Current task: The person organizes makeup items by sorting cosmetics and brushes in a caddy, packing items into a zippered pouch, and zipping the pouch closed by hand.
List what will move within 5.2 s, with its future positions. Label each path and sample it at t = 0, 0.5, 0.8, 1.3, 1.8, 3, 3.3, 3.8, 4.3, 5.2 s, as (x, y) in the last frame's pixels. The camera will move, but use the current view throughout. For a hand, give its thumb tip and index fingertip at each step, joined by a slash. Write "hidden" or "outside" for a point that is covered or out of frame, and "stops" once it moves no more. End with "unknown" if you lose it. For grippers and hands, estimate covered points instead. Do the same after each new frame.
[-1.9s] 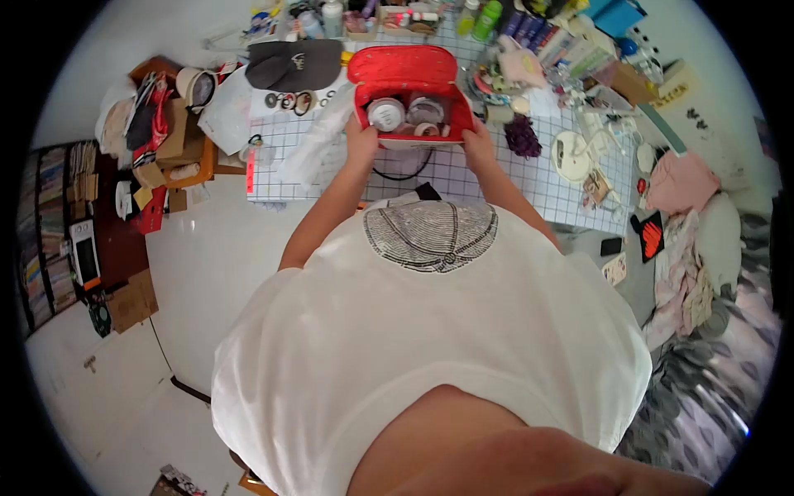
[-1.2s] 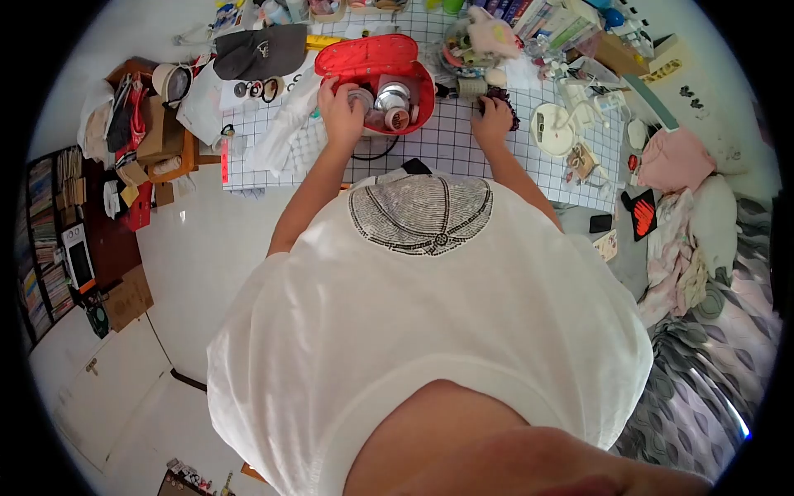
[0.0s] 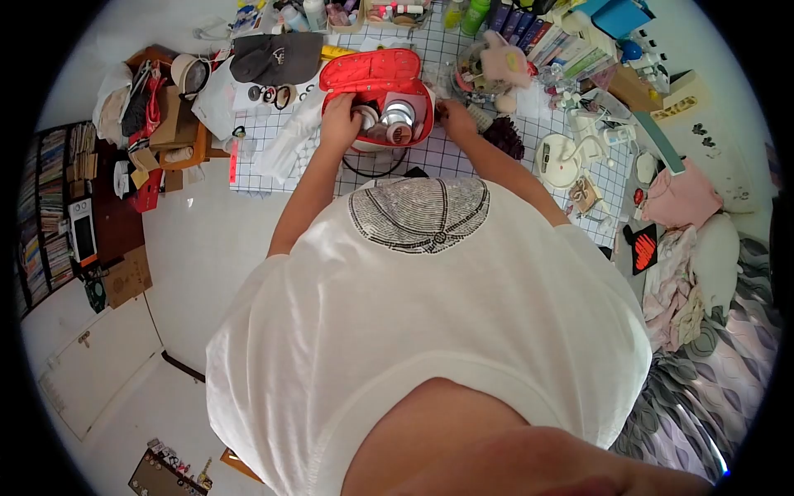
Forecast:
black hair claw clip: (442, 113) (447, 115) hidden hidden hidden hidden hidden hidden (439, 116) (401, 114)
pink hair claw clip: hidden (458, 78) (388, 107) (391, 119) stops
left hand: (356, 112)/(352, 93) (355, 112)/(353, 93) (378, 105)/(382, 84) (378, 122)/(382, 115) (352, 109)/(357, 96) (382, 121)/(383, 100) (368, 109)/(363, 103) (365, 111)/(362, 100) (372, 120)/(369, 112) (394, 120)/(396, 99)
right hand: (442, 118)/(442, 109) (462, 88)/(461, 85) (416, 108)/(413, 104) (434, 95)/(431, 90) (441, 112)/(439, 104) (415, 106)/(408, 105) (418, 108)/(412, 99) (433, 72)/(433, 58) (448, 122)/(446, 110) (426, 114)/(426, 102)

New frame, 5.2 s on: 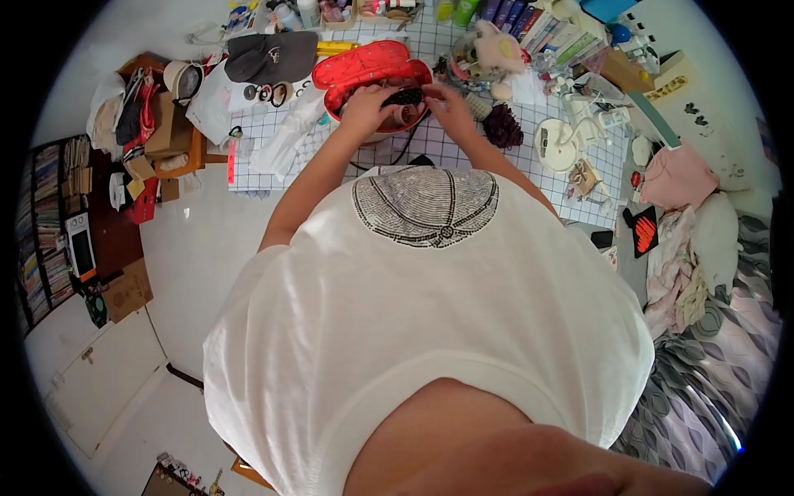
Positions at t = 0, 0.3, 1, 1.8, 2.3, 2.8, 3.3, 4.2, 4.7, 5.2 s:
red and white zippered pouch: (375, 92) (375, 92) (375, 92) (375, 92) (375, 92) (374, 94) (377, 92) (473, 121) stops
dark purple ruffled hair accessory: (502, 126) (502, 126) (502, 126) (453, 116) (461, 100) (404, 90) (493, 136) stops
beige ribbed hair clip: (479, 105) (476, 106) (483, 93) (368, 94) (371, 94) (465, 122) stops
black hair claw clip: (404, 97) (376, 102) (385, 102) (361, 119) stops
left hand: (394, 109)/(395, 89) (378, 105)/(376, 90) (387, 102)/(388, 91) (369, 109)/(360, 82) (373, 109)/(358, 82) (332, 115)/(333, 99) (330, 110)/(339, 97) (423, 124)/(437, 111) (390, 154)/(389, 136) (453, 141)/(455, 119)
right hand: (426, 101)/(425, 90) (477, 110)/(486, 94) (478, 106)/(493, 92) (456, 120)/(460, 99) (469, 104)/(475, 91) (421, 89)/(422, 67) (430, 80)/(431, 74) (518, 142)/(522, 132) (515, 131)/(521, 121) (513, 132)/(522, 122)

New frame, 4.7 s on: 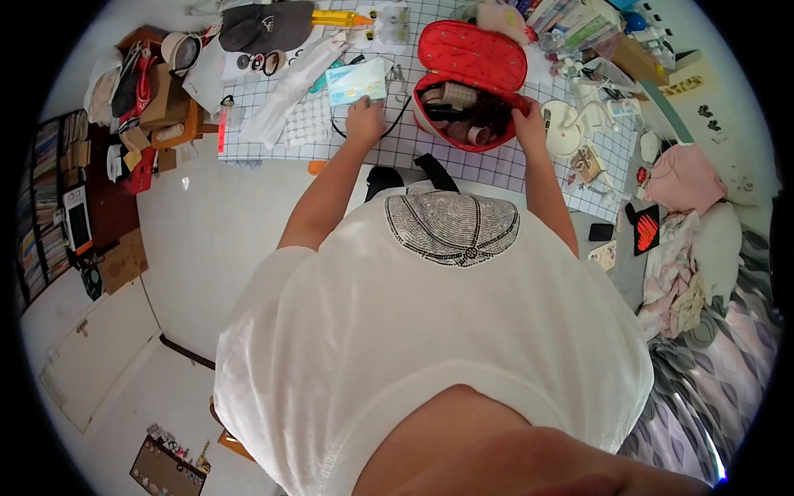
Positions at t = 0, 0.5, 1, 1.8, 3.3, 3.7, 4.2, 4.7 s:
small clear cosmetic case: hidden (440, 104) (452, 122) stops
small metallic hair clip: (396, 76) (396, 76) (396, 75) (397, 74) (486, 83) (472, 95) hidden hidden
left hand: (382, 125)/(381, 106) (446, 112)/(449, 89) (415, 74)/(416, 70) (412, 91)/(408, 85) (483, 89)/(489, 81) (467, 98)/(464, 92) (459, 103)/(447, 96) (458, 94)/(454, 90)
right hand: (515, 108)/(522, 98) (512, 108)/(523, 99) (519, 105)/(527, 97) (525, 110)/(524, 105) (492, 95)/(485, 90) (488, 105)/(486, 98) (550, 140)/(556, 132) (566, 146)/(578, 141)

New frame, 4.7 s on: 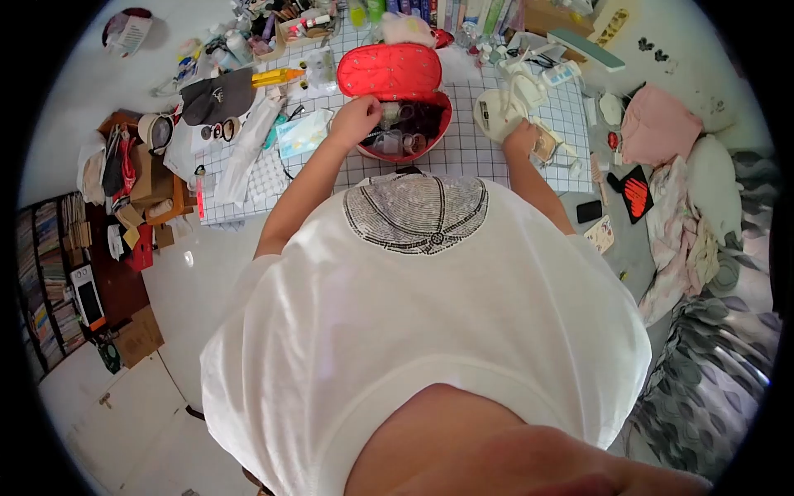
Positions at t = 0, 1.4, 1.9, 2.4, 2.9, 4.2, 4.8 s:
pearl hair clip: (484, 114) (485, 113) (410, 86) (336, 97) (300, 88) (280, 31) hidden
left hand: (379, 112)/(376, 110) (388, 112)/(389, 109) (402, 95)/(406, 95) (344, 108)/(346, 105) (311, 102)/(307, 98) (290, 39)/(290, 35) (297, 41)/(295, 36)
right hand: (513, 131)/(524, 121) (488, 115)/(491, 109) (419, 80)/(416, 78) (350, 104)/(350, 101) (313, 94)/(313, 92) (324, 53)/(327, 47) (325, 54)/(326, 49)

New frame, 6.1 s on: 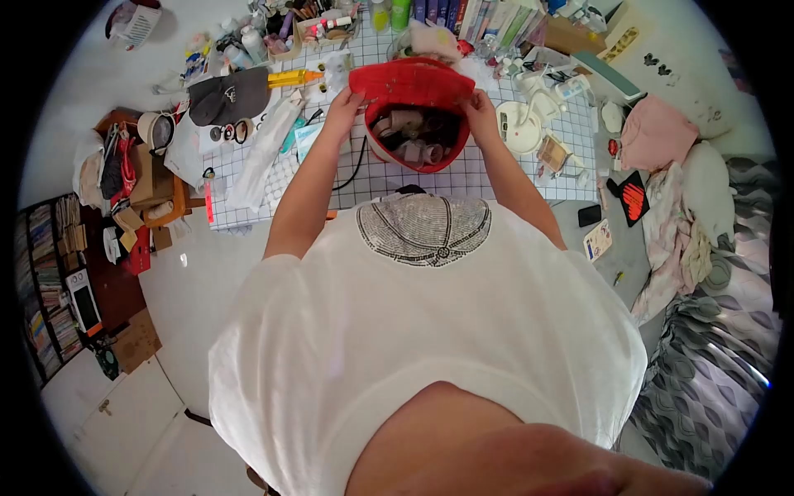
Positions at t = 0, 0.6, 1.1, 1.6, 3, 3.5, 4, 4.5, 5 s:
red and white zippered pouch: (414, 119) (415, 135) (416, 138) (415, 136) (414, 130) (416, 123) (415, 125) (415, 123) (407, 106)
left hand: (362, 93)/(367, 87) (366, 115)/(378, 108) (370, 119)/(378, 115) (367, 114)/(369, 112) (451, 99)/(448, 94) (424, 78)/(421, 77) (429, 82)/(421, 73) (420, 74)/(428, 79) (426, 124)/(413, 118)
right hand: (460, 100)/(462, 93) (466, 109)/(452, 100) (464, 110)/(458, 107) (469, 111)/(467, 108) (470, 112)/(474, 110) (460, 135)/(461, 134) (456, 132)/(455, 117) (454, 135)/(450, 121) (438, 120)/(448, 114)

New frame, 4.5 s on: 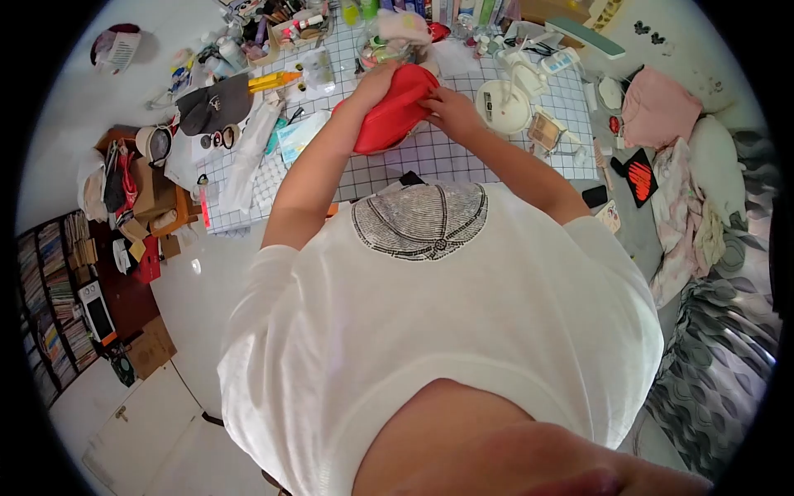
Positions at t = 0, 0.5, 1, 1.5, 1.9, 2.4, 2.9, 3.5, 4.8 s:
red and white zippered pouch: (391, 110) (378, 95) stops
left hand: (389, 61)/(401, 65) (395, 109)/(382, 104) (390, 122)/(389, 112) (380, 128)/(381, 121) (377, 128)/(371, 125) (325, 131)/(317, 130) (322, 121)/(313, 123) (332, 81)/(326, 80) (340, 83)/(326, 65)
right hand: (429, 119)/(422, 104) (411, 104)/(422, 97) (411, 110)/(422, 102) (412, 113)/(420, 102) (415, 116)/(423, 108) (419, 116)/(421, 105) (356, 123)/(353, 119) (357, 127)/(359, 125) (351, 49)/(351, 42)

